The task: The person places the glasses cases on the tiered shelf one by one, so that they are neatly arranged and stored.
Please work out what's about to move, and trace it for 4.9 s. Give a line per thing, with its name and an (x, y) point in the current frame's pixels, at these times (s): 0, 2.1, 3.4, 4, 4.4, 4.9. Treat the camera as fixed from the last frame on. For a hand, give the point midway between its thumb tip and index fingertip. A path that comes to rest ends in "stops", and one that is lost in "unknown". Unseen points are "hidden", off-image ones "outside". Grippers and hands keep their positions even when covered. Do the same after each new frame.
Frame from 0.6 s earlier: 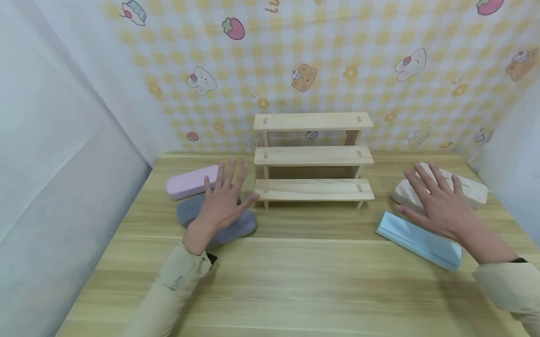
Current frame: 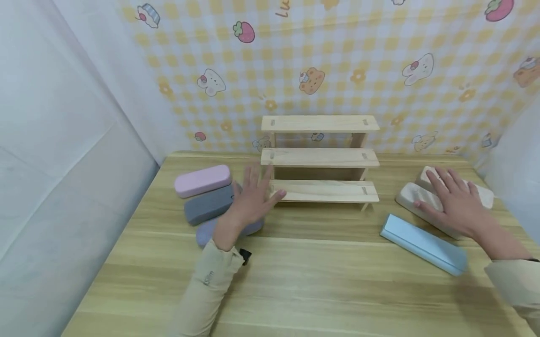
beige glasses case with printed text: (460, 187) hidden (366, 108) (309, 112) (297, 113) (289, 116)
left hand: (274, 177) (284, 198) (285, 198) unknown

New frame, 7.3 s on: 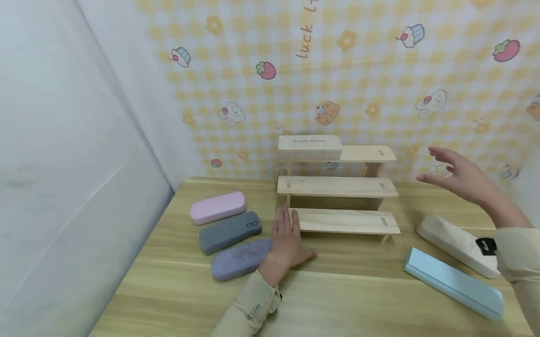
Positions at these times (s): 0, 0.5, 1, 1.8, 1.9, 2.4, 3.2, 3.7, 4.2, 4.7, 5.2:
white patterned glasses case: (458, 246) (458, 246) (458, 246) (478, 242) (478, 243) (472, 241) (472, 242) (471, 232) (474, 214) (463, 177) (418, 155)
right hand: (424, 160) (465, 202) (489, 232) (475, 245) (474, 246) (473, 247) (475, 245) (479, 234) (481, 215) (469, 179) (426, 154)

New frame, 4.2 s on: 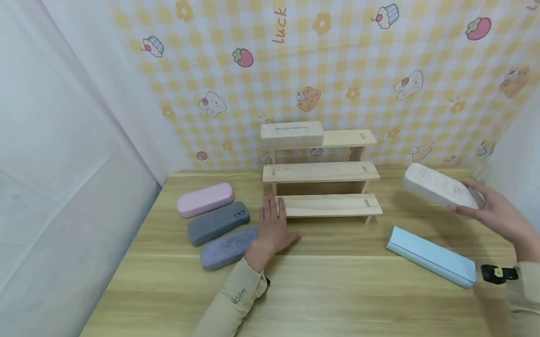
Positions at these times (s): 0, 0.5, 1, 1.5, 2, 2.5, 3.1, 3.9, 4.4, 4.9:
white patterned glasses case: (442, 189) (431, 155) (391, 137) (369, 133) (360, 132) (357, 133) stops
right hand: (456, 191) (444, 157) (404, 136) (381, 129) (369, 128) (365, 128) (363, 127) (399, 128) (454, 216) (446, 245)

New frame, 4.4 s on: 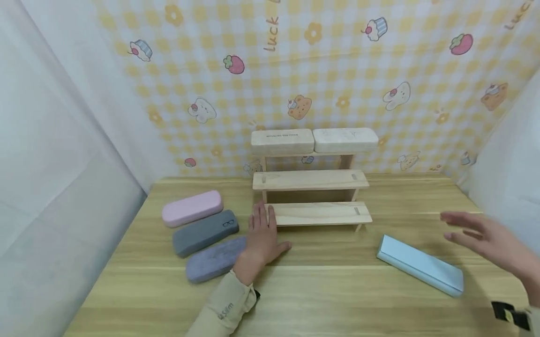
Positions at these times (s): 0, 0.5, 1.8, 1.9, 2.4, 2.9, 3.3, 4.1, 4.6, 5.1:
light blue glasses case: (421, 265) (421, 265) (419, 264) (419, 264) (422, 255) (420, 230) (383, 214) (327, 194) (306, 186) (288, 177)
right hand: (442, 225) (434, 253) (430, 272) (430, 273) (432, 263) (427, 237) (391, 218) (339, 195) (316, 186) (298, 177)

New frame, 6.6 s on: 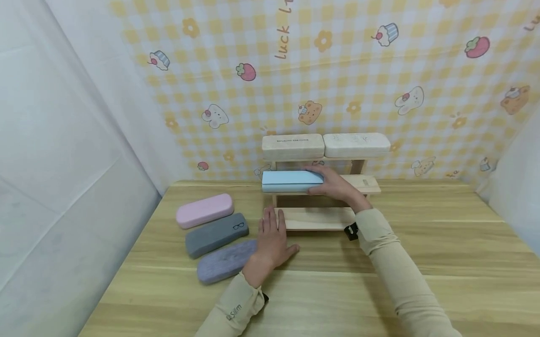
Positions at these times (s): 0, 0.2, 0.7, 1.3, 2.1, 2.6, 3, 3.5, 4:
right hand: (301, 179) (301, 179) (303, 178) (338, 186) (368, 214) (363, 216) stops

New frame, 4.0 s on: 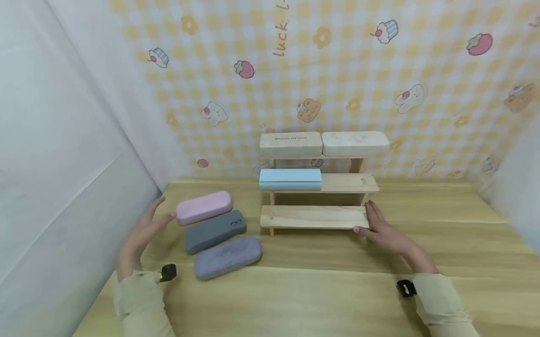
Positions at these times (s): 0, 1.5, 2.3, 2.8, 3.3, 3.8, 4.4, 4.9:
pink glasses case: (203, 207) (204, 206) (205, 206) (204, 204) (197, 192) (198, 183) (226, 172) (263, 172)
left hand: (163, 206) (178, 206) (186, 210) (185, 208) (176, 199) (176, 192) (202, 180) (239, 177)

